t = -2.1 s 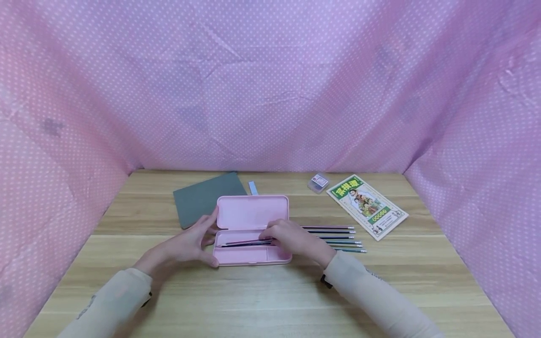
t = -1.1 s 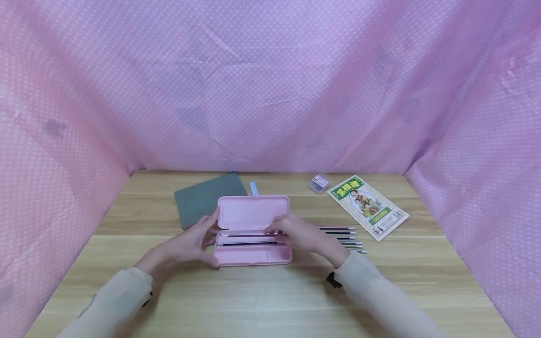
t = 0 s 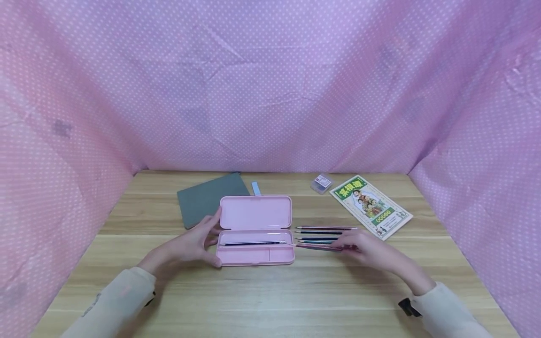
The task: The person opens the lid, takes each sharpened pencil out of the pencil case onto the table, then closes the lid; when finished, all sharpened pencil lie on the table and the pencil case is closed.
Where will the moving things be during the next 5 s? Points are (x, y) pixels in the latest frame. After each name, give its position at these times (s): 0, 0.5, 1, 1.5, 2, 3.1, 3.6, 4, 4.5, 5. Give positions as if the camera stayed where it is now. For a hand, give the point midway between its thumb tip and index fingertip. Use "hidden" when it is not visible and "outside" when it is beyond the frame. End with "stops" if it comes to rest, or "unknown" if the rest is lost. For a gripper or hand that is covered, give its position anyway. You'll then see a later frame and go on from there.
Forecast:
right hand: (336, 253) (345, 255) (348, 257) (349, 258) (348, 256) (298, 233) (270, 235) (260, 241) (259, 244) (259, 247)

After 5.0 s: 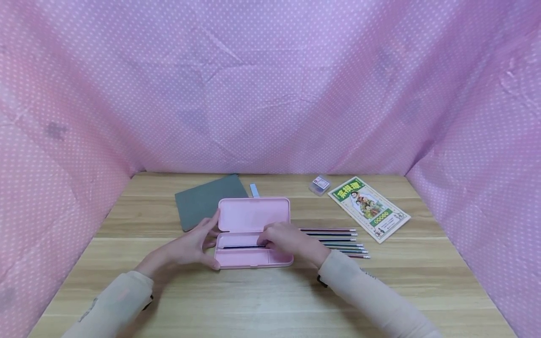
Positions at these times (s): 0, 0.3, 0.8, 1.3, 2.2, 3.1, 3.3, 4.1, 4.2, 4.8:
dark blue striped pencil: (253, 247) (252, 247) (252, 247) (253, 237) (288, 230) (334, 256) stops
right hand: (258, 249) (258, 249) (257, 249) (261, 241) (300, 236) (342, 263) stops

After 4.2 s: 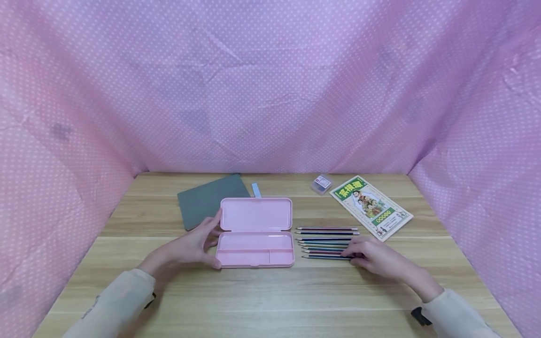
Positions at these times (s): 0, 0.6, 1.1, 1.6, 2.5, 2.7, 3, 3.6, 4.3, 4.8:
pink pencil case: (256, 233) (256, 233) (256, 233) (256, 233) (254, 233) (253, 233) (254, 233) (253, 235) (253, 244) (253, 248)
left hand: (218, 237) (216, 237) (215, 236) (215, 237) (214, 237) (215, 236) (215, 236) (217, 232) (212, 223) (220, 243)
right hand: (346, 262) (344, 261) (318, 230) (288, 219) (285, 216) (285, 216) (285, 217) (287, 219) (289, 220) (282, 237)

